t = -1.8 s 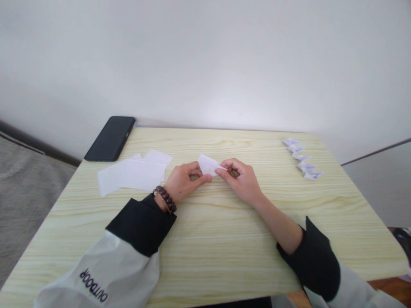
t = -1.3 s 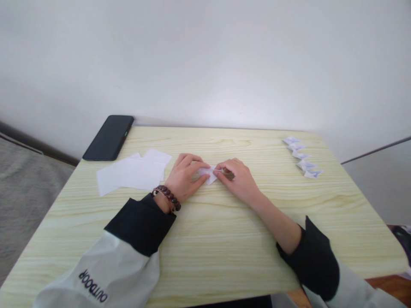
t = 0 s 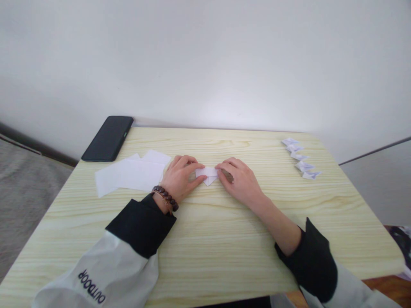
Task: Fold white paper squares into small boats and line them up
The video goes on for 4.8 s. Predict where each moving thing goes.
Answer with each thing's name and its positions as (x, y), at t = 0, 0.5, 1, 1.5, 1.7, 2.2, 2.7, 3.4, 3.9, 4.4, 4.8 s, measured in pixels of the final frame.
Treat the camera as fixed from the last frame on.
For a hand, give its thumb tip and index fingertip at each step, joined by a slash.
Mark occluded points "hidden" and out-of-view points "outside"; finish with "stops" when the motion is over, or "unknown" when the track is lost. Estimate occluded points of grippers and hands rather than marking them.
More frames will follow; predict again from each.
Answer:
left hand: (205, 175)/(204, 167) (204, 174)/(203, 167) (204, 170)/(196, 153) (210, 173)/(207, 168) (210, 174)/(208, 170) (210, 174)/(207, 169) (209, 171)/(208, 170) (204, 164)/(210, 173) (206, 166)/(207, 170) (195, 156)/(205, 166) (208, 172)/(204, 170)
right hand: (221, 172)/(216, 171) (219, 176)/(215, 170) (222, 168)/(216, 168) (216, 174)/(217, 170) (217, 173)/(216, 173) (219, 174)/(211, 175) (219, 176)/(214, 173) (215, 177)/(219, 186) (216, 174)/(223, 185) (219, 171)/(223, 184) (215, 174)/(217, 180)

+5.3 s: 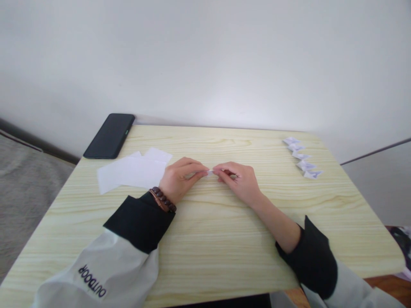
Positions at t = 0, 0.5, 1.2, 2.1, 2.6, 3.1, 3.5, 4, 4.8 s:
right hand: (217, 173)/(213, 173) (216, 175)/(215, 175) (218, 172)/(213, 171) (220, 174)/(212, 174) (228, 176)/(214, 181) (220, 178)/(214, 175) (217, 177)/(212, 172) (215, 176)/(211, 175) (219, 175)/(213, 176)

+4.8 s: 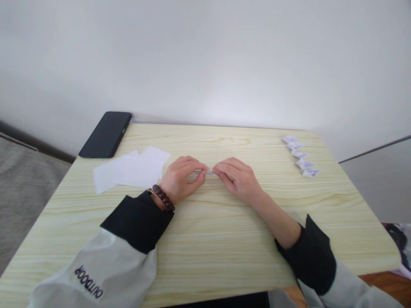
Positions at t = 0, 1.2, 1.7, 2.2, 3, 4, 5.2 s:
right hand: (218, 174)/(212, 175) (221, 175)/(222, 180) (228, 175)/(224, 179) (219, 174)/(215, 172) (220, 172)/(217, 173) (220, 171)/(217, 171) (220, 171)/(216, 169)

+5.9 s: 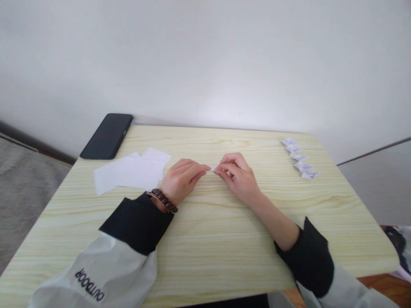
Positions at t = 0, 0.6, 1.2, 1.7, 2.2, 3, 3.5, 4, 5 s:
folded white paper: (211, 170) (210, 167) (209, 168) (210, 170) (208, 171) (204, 176) (204, 180) (203, 180) (211, 163)
left hand: (206, 172)/(210, 170) (205, 171)/(206, 170) (199, 167)/(209, 161) (205, 170)/(207, 167) (208, 174)/(208, 171) (209, 173)/(209, 175) (210, 178)/(212, 179) (210, 178)/(212, 178) (206, 168)/(201, 161)
right hand: (217, 173)/(216, 172) (220, 168)/(216, 170) (220, 172)/(215, 171) (222, 172)/(213, 171) (219, 170)/(217, 168) (219, 177)/(214, 175) (219, 176)/(216, 183) (215, 178)/(216, 182) (225, 166)/(223, 167)

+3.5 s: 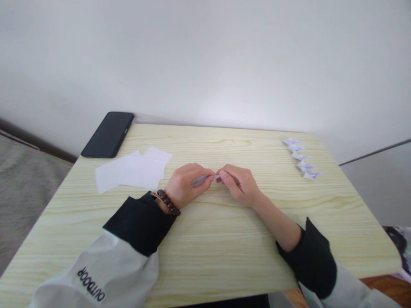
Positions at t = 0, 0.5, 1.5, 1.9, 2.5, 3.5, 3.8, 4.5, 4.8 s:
folded white paper: (205, 179) (205, 179) (213, 162) (214, 169) stops
left hand: (212, 177)/(214, 178) (212, 177)/(214, 177) (208, 167)/(203, 160) (210, 170)/(204, 167) (210, 171)/(206, 169) (208, 172)/(209, 170) (206, 170)/(210, 168) (207, 171)/(206, 171) (206, 169)/(203, 166)
right hand: (222, 176)/(218, 182) (217, 177)/(217, 181) (227, 165)/(225, 166) (223, 173)/(221, 170) (222, 175)/(219, 174) (222, 175)/(216, 175) (222, 175)/(217, 174) (221, 175)/(216, 175) (220, 173)/(216, 171)

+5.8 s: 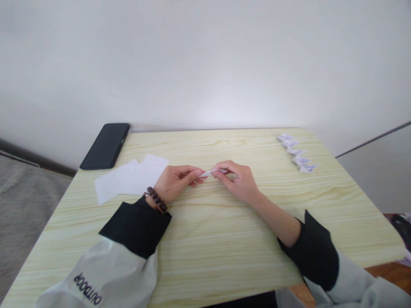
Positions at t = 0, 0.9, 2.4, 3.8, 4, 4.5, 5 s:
left hand: (203, 172)/(206, 174) (205, 176)/(203, 176) (204, 175)/(204, 186) (209, 181)/(208, 168) (210, 182)/(210, 168) (208, 182)/(212, 168) (206, 180)/(207, 173)
right hand: (215, 174)/(213, 173) (213, 176)/(211, 172) (216, 170)/(214, 176) (216, 173)/(219, 181) (217, 170)/(221, 180) (217, 171)/(216, 178) (217, 174)/(214, 179)

